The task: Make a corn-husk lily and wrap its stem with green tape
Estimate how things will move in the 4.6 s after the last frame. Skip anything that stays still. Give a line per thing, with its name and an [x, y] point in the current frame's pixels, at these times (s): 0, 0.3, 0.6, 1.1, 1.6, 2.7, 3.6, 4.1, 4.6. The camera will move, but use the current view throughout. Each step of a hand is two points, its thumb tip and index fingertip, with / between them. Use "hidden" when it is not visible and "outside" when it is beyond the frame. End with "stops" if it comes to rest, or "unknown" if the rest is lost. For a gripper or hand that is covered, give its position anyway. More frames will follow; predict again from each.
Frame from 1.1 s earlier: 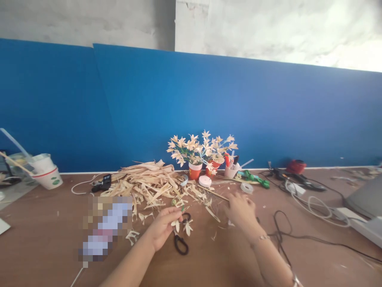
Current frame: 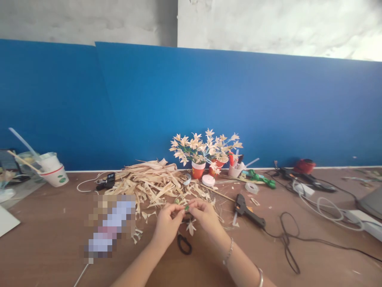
corn-husk lily with green stem: [182, 204] [180, 202] [180, 202] [180, 202] [180, 202] [181, 203] [180, 201] [178, 198] [193, 203]
left hand: [184, 211]/[186, 211] [181, 210]/[185, 211] [181, 210]/[185, 211] [180, 211]/[184, 214] [182, 212]/[185, 214] [182, 214]/[185, 217] [175, 206]/[171, 199] [182, 207]/[182, 213] [186, 214]/[188, 209]

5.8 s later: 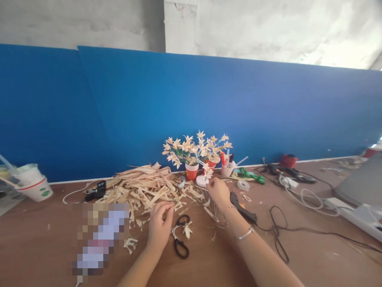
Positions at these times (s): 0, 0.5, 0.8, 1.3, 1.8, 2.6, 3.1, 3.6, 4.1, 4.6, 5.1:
corn-husk lily blossom: [187, 229] [184, 226] [183, 215] [175, 207] [170, 206] [171, 206] [172, 207] [175, 211] [180, 216] [187, 224] [183, 223]
thin stem with small husk tip: hidden hidden hidden hidden hidden hidden hidden hidden hidden [186, 183] [176, 207]
left hand: [171, 209]/[175, 207] [174, 215]/[179, 208] [183, 221]/[185, 212] [175, 210]/[174, 210] [174, 209]/[175, 205] [174, 210]/[175, 205] [175, 212]/[176, 207] [176, 215]/[177, 214] [183, 220]/[182, 221] [186, 223]/[181, 228] [180, 212]/[173, 200]
right hand: [209, 184]/[209, 185] [182, 220]/[183, 225] [185, 213]/[184, 216] [191, 213]/[190, 218] [213, 206]/[214, 208] [196, 210]/[194, 210] [186, 219]/[183, 221] [209, 197]/[203, 195] [202, 196]/[198, 195] [190, 183]/[188, 185] [180, 208]/[180, 208]

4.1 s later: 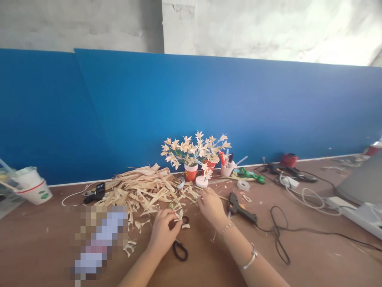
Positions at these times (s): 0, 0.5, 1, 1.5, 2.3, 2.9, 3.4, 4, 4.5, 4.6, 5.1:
corn-husk lily blossom: [179, 217] [186, 224] [181, 225] stops
thin stem with small husk tip: hidden [185, 183] [175, 208] [176, 207] [170, 204] stops
left hand: [181, 220]/[181, 221] [185, 224]/[180, 229] [178, 213]/[171, 201] [176, 211]/[175, 210] [168, 207]/[169, 207] [168, 207]/[169, 206] [169, 207]/[169, 207] [170, 207]/[170, 207] [169, 207]/[170, 207] [169, 207]/[170, 206] [170, 207]/[169, 203]
right hand: [201, 196]/[197, 195] [189, 183]/[187, 185] [178, 209]/[178, 209] [180, 211]/[177, 210] [179, 213]/[176, 212] [180, 214]/[176, 214] stops

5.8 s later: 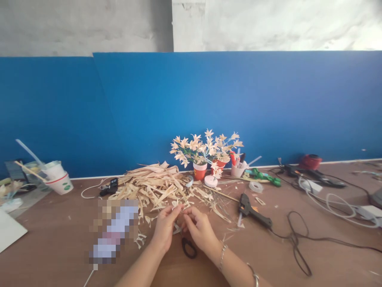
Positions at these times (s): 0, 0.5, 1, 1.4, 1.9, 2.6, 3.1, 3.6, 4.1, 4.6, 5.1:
left hand: [180, 207]/[183, 206] [182, 209]/[185, 209] [182, 208]/[184, 206] [179, 207]/[181, 206] [183, 208]/[184, 210] [179, 206]/[181, 207] [180, 206]/[182, 207] [191, 216]/[190, 217] [191, 216]/[189, 220] [189, 213]/[189, 214] [186, 210]/[185, 210]
right hand: [184, 215]/[182, 218] [185, 213]/[183, 220] [183, 211]/[181, 217] [183, 212]/[183, 218] [183, 214]/[183, 219] [182, 214]/[182, 220] [189, 206]/[188, 209] [188, 207]/[188, 215] [190, 205]/[190, 213] [188, 208]/[186, 213] [235, 205]/[229, 204]

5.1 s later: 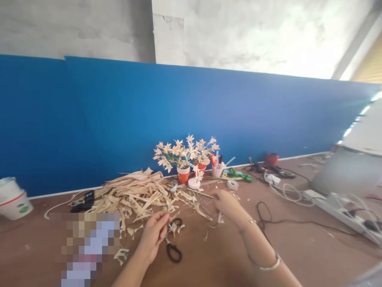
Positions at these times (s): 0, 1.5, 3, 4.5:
right hand: [215, 203]/[210, 203] [187, 221]/[188, 223] stops

